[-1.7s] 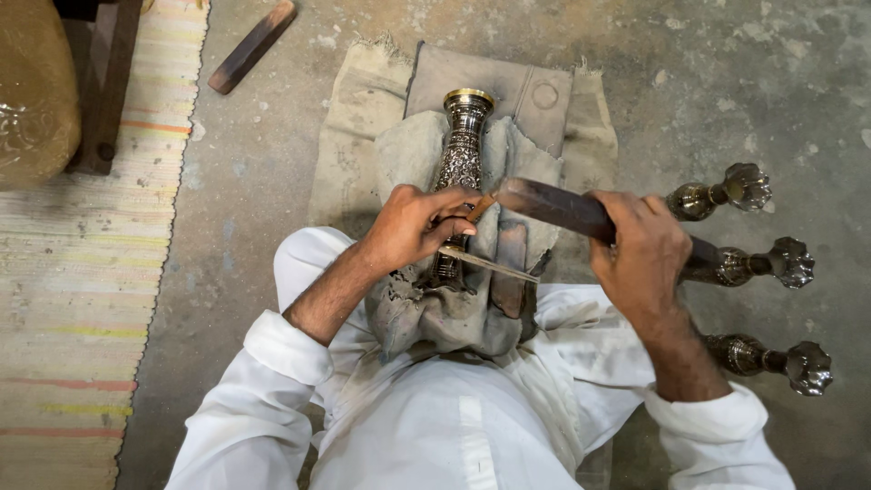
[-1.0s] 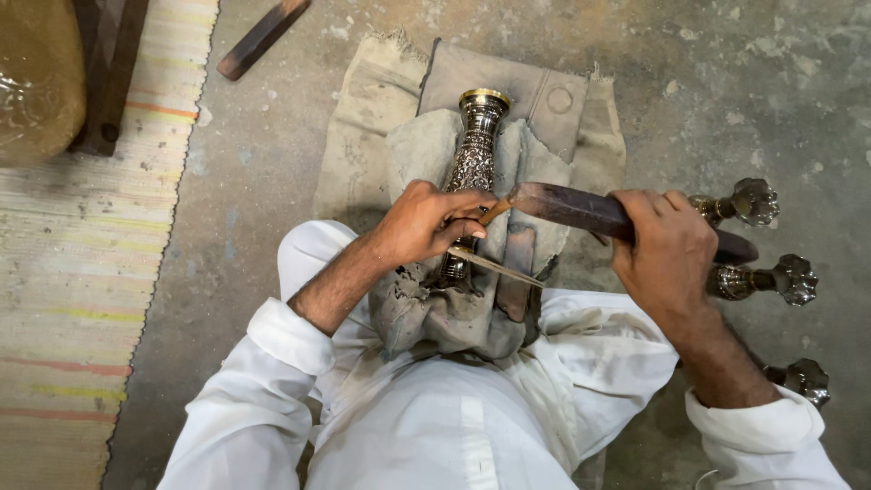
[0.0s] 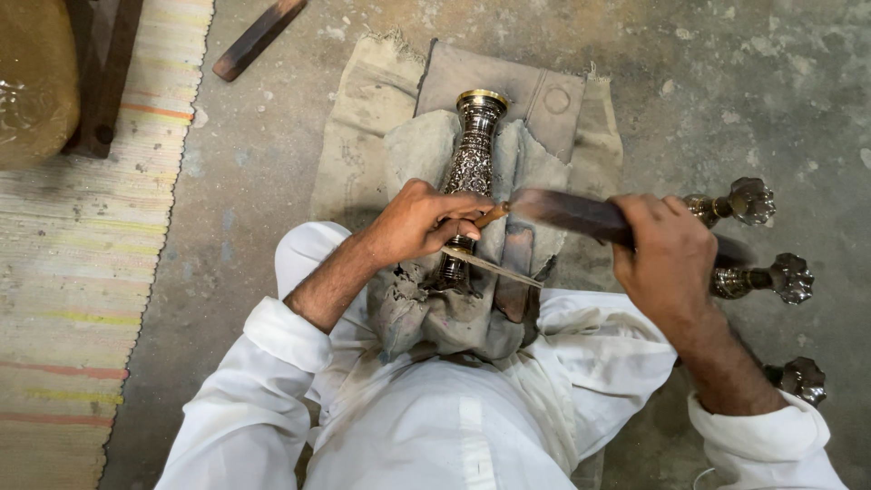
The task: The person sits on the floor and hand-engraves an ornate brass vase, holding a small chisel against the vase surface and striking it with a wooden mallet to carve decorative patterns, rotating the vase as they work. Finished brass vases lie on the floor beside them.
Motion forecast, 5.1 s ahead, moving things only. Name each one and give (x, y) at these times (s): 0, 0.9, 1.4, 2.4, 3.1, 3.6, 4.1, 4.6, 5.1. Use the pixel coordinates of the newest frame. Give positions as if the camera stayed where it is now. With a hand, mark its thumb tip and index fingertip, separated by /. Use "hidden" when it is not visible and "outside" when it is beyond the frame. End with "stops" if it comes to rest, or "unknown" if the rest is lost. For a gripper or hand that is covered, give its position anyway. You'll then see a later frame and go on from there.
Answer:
dark wooden mallet stick: (629, 227) (632, 184) (620, 166) (638, 171) (602, 215) (609, 218) (642, 185) (659, 192) (621, 162)
small wooden-handled chisel: (483, 219) (462, 213) (466, 212) (464, 210) (453, 168) (484, 201) (483, 201) (476, 200) (462, 200)
left hand: (464, 226)/(489, 201) (461, 225)/(464, 189) (462, 227)/(465, 191) (458, 224)/(466, 197) (459, 194)/(455, 162) (483, 218)/(487, 187) (480, 215)/(488, 187) (469, 210)/(480, 182) (456, 208)/(466, 184)
right hand: (619, 231)/(625, 200) (603, 192)/(597, 153) (607, 179)/(592, 150) (611, 175)/(595, 149) (587, 241)/(606, 220) (595, 231)/(615, 208) (634, 201)/(631, 166) (631, 191)/(629, 158) (614, 175)/(615, 146)

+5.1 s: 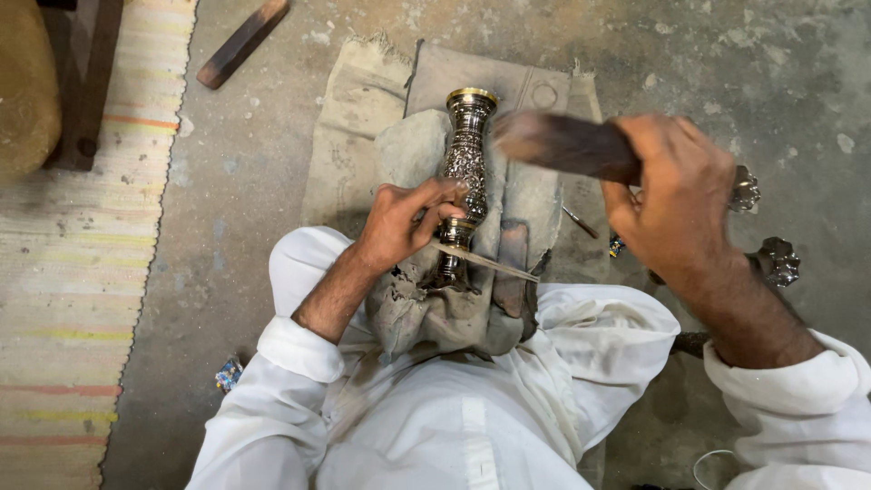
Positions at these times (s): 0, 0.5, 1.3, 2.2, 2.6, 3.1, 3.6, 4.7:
dark wooden mallet stick: (610, 154) (605, 155) (608, 139) (536, 130) (528, 196) (469, 277) (524, 286) (576, 229)
small wooden-handled chisel: (455, 199) (446, 199) (426, 207) (415, 208) (386, 207) (410, 221) (405, 195) (500, 201)
left hand: (449, 206)/(458, 182) (435, 205)/(444, 185) (430, 207)/(432, 190) (419, 208)/(414, 196) (402, 214)/(391, 201) (429, 239)/(421, 221) (414, 208)/(411, 184) (490, 215)/(508, 186)
right hand: (604, 167)/(604, 139) (596, 164)/(585, 137) (563, 139)/(548, 120) (533, 132)/(516, 114) (525, 215)/(535, 194) (462, 300)/(478, 283) (490, 298)/(509, 298) (573, 250)/(592, 230)

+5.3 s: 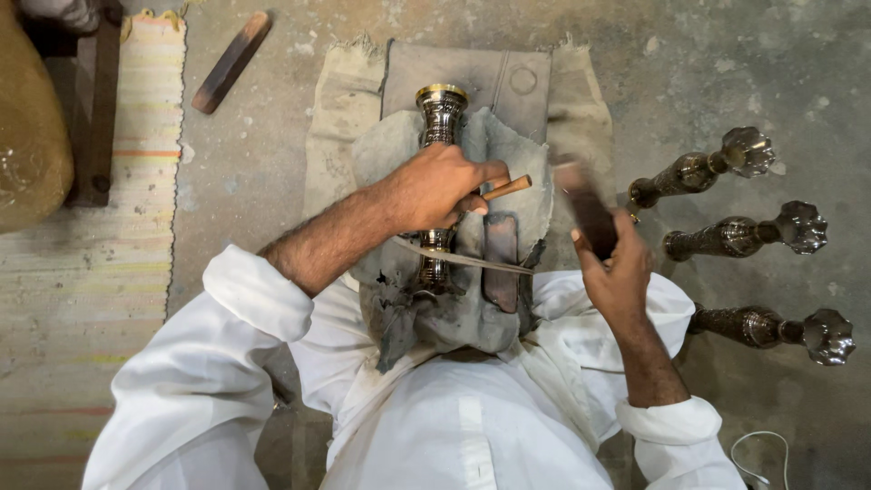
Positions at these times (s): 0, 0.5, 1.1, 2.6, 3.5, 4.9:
dark wooden mallet stick: (589, 214) (620, 206) (620, 209) (597, 201) (596, 203) (592, 172)
small wooden-handled chisel: (494, 193) (495, 194) (494, 194) (480, 187) (481, 193) (462, 186)
left hand: (478, 211)/(500, 180) (481, 212)/(501, 184) (483, 213)/(503, 183) (477, 206)/(483, 177) (475, 212)/(487, 185) (459, 203)/(465, 169)
right hand: (575, 234)/(594, 220) (577, 237)/(599, 218) (578, 244)/(598, 221) (592, 208)/(603, 177) (592, 217)/(607, 196) (577, 195)/(595, 175)

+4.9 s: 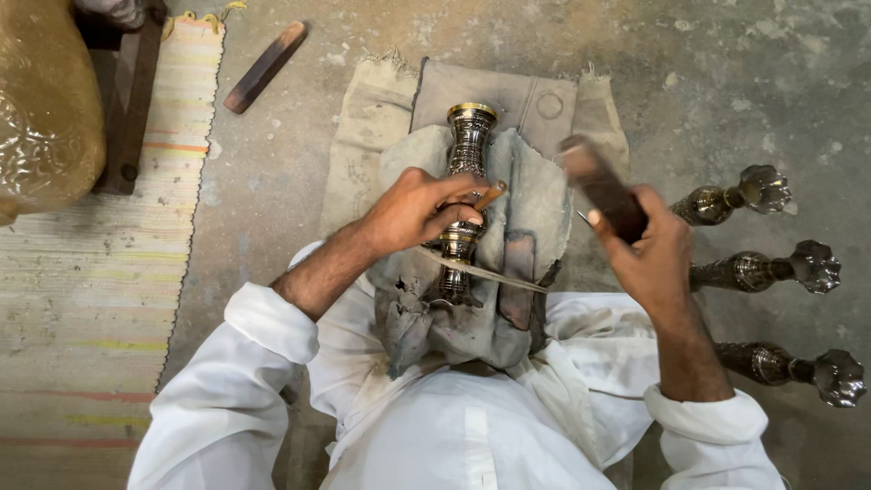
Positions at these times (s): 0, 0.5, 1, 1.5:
dark wooden mallet stick: (610, 197) (634, 197) (617, 193) (643, 179)
right hand: (594, 219)/(613, 200) (624, 207)/(623, 173) (614, 201)/(627, 174) (619, 202)/(634, 180)

